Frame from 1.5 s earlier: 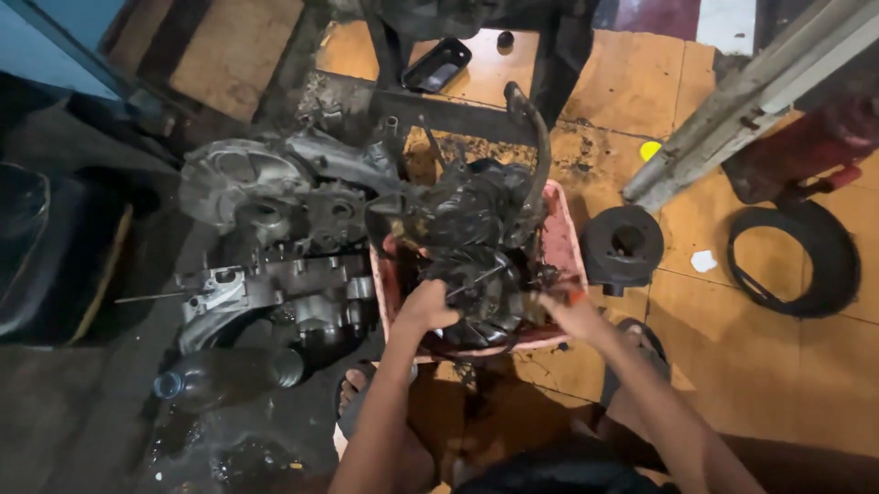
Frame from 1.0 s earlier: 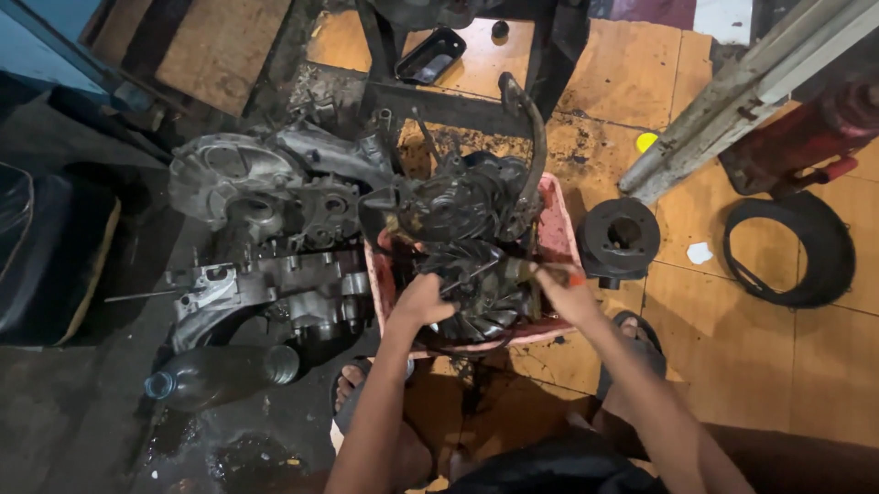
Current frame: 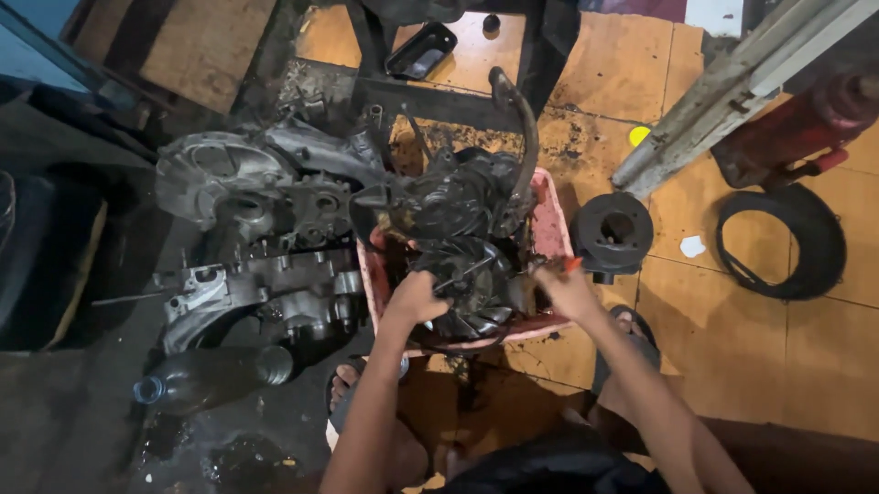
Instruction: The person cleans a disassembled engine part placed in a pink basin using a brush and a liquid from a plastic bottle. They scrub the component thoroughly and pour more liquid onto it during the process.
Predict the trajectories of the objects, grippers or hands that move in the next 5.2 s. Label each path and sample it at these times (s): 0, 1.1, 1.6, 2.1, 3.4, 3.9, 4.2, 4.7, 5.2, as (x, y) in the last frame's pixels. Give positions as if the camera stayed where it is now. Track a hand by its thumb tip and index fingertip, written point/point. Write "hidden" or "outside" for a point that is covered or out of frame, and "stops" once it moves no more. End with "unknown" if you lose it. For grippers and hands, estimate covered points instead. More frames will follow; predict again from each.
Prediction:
brush with orange-tipped handle: (544, 276) (537, 267) (538, 279) (513, 295) (505, 303) (543, 283) (536, 288) (549, 306) (543, 322)
left hand: (449, 305)/(438, 301) (442, 298)/(432, 294) stops
right hand: (536, 272)/(541, 268) (525, 260)/(536, 268) (518, 283)/(529, 277) (493, 295)/(524, 296) (490, 301)/(499, 299) (528, 275)/(537, 272) (521, 302)/(523, 297) (539, 319)/(552, 311) (527, 329)/(539, 327)

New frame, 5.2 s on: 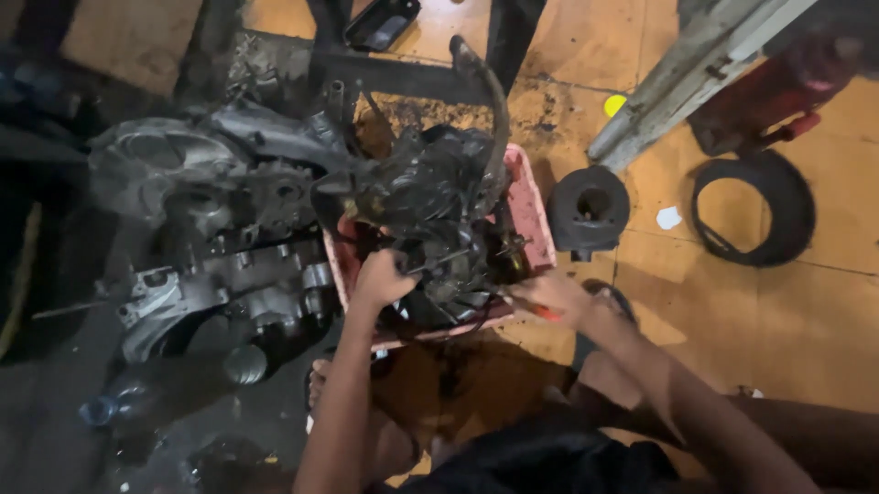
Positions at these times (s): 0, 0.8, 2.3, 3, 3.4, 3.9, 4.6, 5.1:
brush with orange-tipped handle: (522, 302) (521, 311) (528, 271) (530, 269) (527, 274) (536, 239) (520, 221) (508, 223)
right hand: (506, 310)/(519, 306) (508, 313)/(521, 305) (518, 284)/(522, 265) (518, 283)/(527, 267) (512, 284)/(511, 274) (526, 242)/(532, 257) (510, 222)/(516, 232) (503, 209)/(524, 149)

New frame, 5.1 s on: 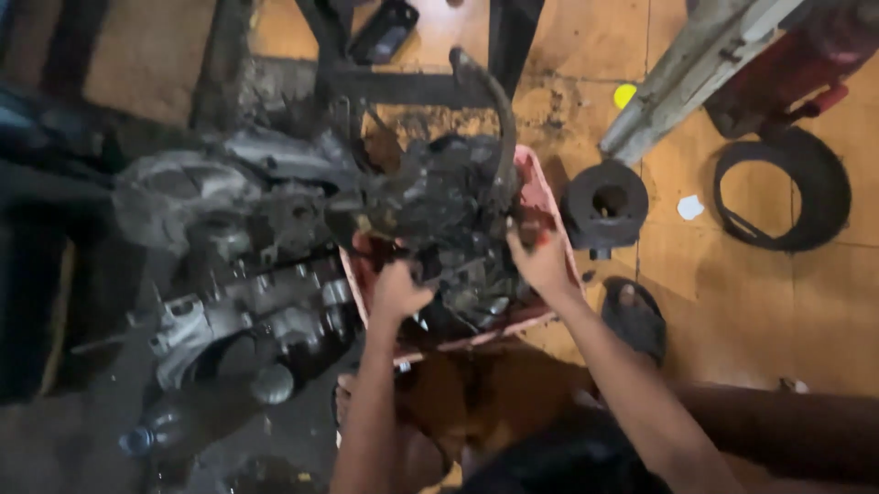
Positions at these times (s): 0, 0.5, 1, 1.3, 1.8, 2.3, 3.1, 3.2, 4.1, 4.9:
brush with orange-tipped handle: (522, 231) (509, 227) (480, 216) (481, 211) (472, 210) (476, 210) (455, 219) (456, 223) (437, 220) (497, 235)
right hand: (516, 217)/(534, 156) (481, 228)/(502, 228) (467, 226)/(482, 223) (465, 216)/(476, 218) (465, 221)/(484, 225) (463, 220)/(472, 212) (436, 230)/(449, 231) (434, 238)/(455, 237) (424, 231)/(444, 228) (481, 251)/(490, 256)

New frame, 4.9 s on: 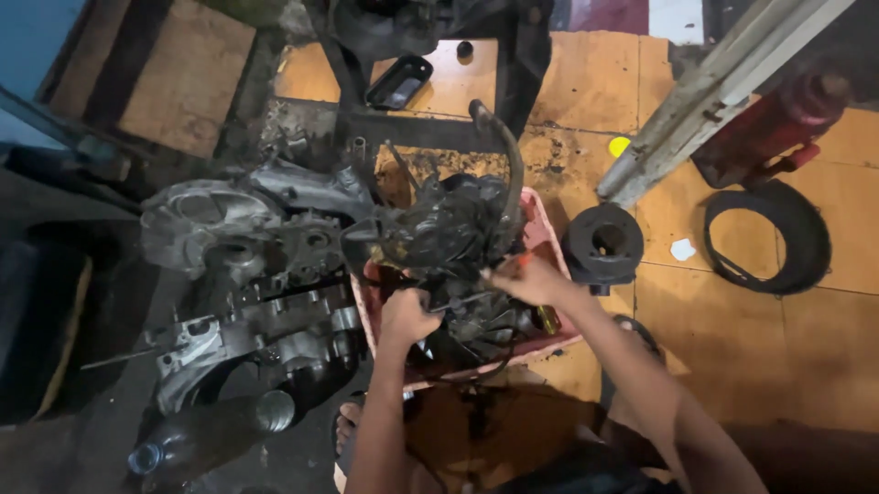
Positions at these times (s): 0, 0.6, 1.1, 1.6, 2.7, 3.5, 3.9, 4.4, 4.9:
brush with orange-tipped handle: (505, 268) (530, 288) (530, 287) (532, 295) (507, 321) (471, 352) (462, 346) stops
left hand: (438, 316)/(431, 314) (436, 317)/(431, 314) (442, 318)/(436, 315) (438, 317)/(433, 316) (435, 276)/(426, 276) stops
right hand: (490, 282)/(497, 288) (517, 290)/(524, 285) (519, 286)/(525, 292) (518, 292)/(523, 297) (497, 327)/(500, 338) (457, 361)/(459, 359) (440, 352)/(451, 348) (450, 343)/(457, 343) (447, 344)/(454, 343)

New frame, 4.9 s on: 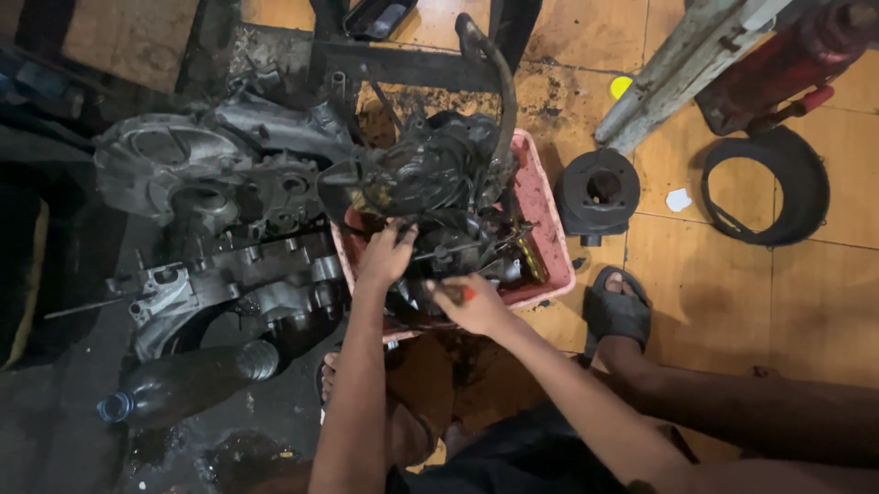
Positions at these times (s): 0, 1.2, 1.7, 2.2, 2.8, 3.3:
brush with orange-tipped handle: (448, 292) (525, 245) (556, 241) (566, 246) stops
left hand: (417, 226)/(409, 224) (415, 236)/(407, 234) (415, 238)/(410, 236) (405, 229)/(393, 225) (407, 228)/(396, 228) (462, 254)/(448, 267)
right hand: (431, 297)/(439, 296) (506, 234)/(518, 239) (534, 245)/(551, 247) (565, 229)/(599, 205) (471, 228)/(488, 234) (462, 244)/(479, 235)

